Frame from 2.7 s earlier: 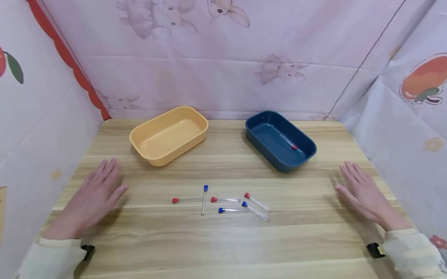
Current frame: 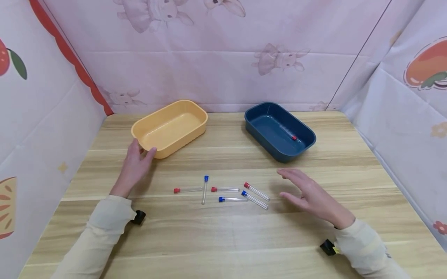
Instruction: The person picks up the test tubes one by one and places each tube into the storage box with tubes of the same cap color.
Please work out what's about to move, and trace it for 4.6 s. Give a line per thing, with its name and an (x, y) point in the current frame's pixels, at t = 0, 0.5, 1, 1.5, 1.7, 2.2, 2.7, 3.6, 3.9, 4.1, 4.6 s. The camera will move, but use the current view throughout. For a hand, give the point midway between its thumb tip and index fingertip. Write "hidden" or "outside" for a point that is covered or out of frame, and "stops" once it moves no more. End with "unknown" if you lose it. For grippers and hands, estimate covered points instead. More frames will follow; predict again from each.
yellow plastic storage box: (170, 129) (170, 129) (170, 128) (170, 128) (170, 129) (170, 130) (170, 132) (170, 138) (170, 138) (171, 140) (172, 141)
left hand: (145, 139) (143, 138) (140, 137) (140, 137) (140, 138) (139, 138) (135, 138) (133, 141) stops
right hand: (276, 183) (263, 192) (255, 199) (254, 203) (254, 203) (253, 204) (248, 204) (248, 204) (248, 204) stops

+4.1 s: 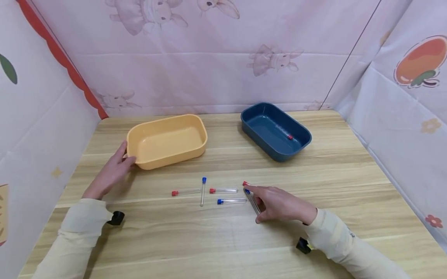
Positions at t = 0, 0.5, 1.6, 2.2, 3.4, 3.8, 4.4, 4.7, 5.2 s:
yellow plastic storage box: (167, 142) (169, 143) hidden (175, 149) stops
blue-capped test tube: (253, 203) (253, 205) (254, 212) (257, 199) (221, 145) (209, 137) (181, 136) (173, 139) (165, 146)
right hand: (246, 204) (248, 207) (250, 215) (252, 199) (217, 146) (204, 138) (179, 136) (170, 138) (161, 148)

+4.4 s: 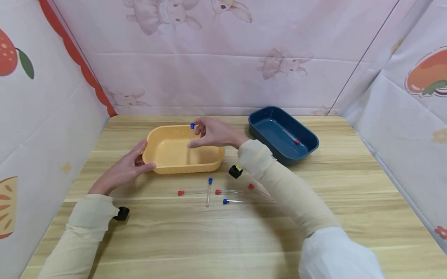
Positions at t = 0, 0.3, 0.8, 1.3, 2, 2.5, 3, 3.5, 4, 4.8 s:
blue-capped test tube: (191, 136) (182, 139) (173, 146) (169, 151) (166, 154) stops
right hand: (188, 136) (179, 138) (170, 147) (166, 151) (165, 153) (169, 145) (179, 142) (188, 146) (202, 161) (211, 186)

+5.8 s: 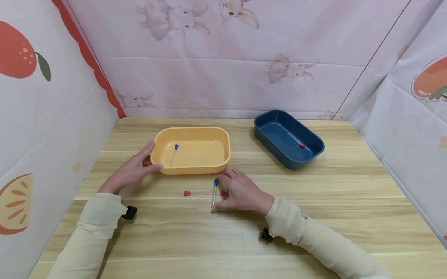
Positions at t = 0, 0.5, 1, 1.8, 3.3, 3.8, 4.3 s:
blue-capped test tube: (214, 195) (215, 195) (214, 195) (215, 195) (209, 169) (200, 149) (192, 140)
right hand: (211, 192) (210, 193) (209, 193) (210, 194) (205, 169) (196, 150) (188, 141)

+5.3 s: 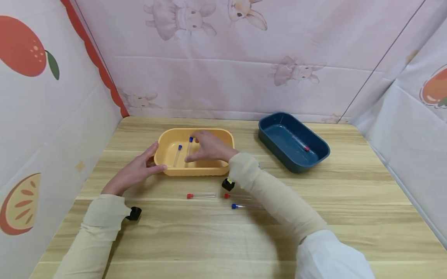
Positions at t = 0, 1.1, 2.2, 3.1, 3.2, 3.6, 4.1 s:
right hand: (185, 148) (182, 154) (191, 145) (223, 157) (226, 161) (236, 174) (244, 195)

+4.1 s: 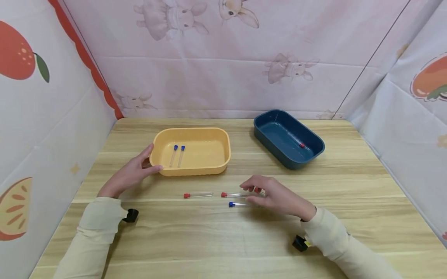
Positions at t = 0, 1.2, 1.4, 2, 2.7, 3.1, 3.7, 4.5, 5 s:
blue-capped test tube: (242, 205) (243, 207) (242, 208) (238, 209) (237, 210) (238, 212) (238, 211) (241, 218) (240, 221)
right hand: (240, 194) (241, 208) (238, 209) (234, 210) (232, 210) (232, 211) (232, 212) (234, 218) (234, 221)

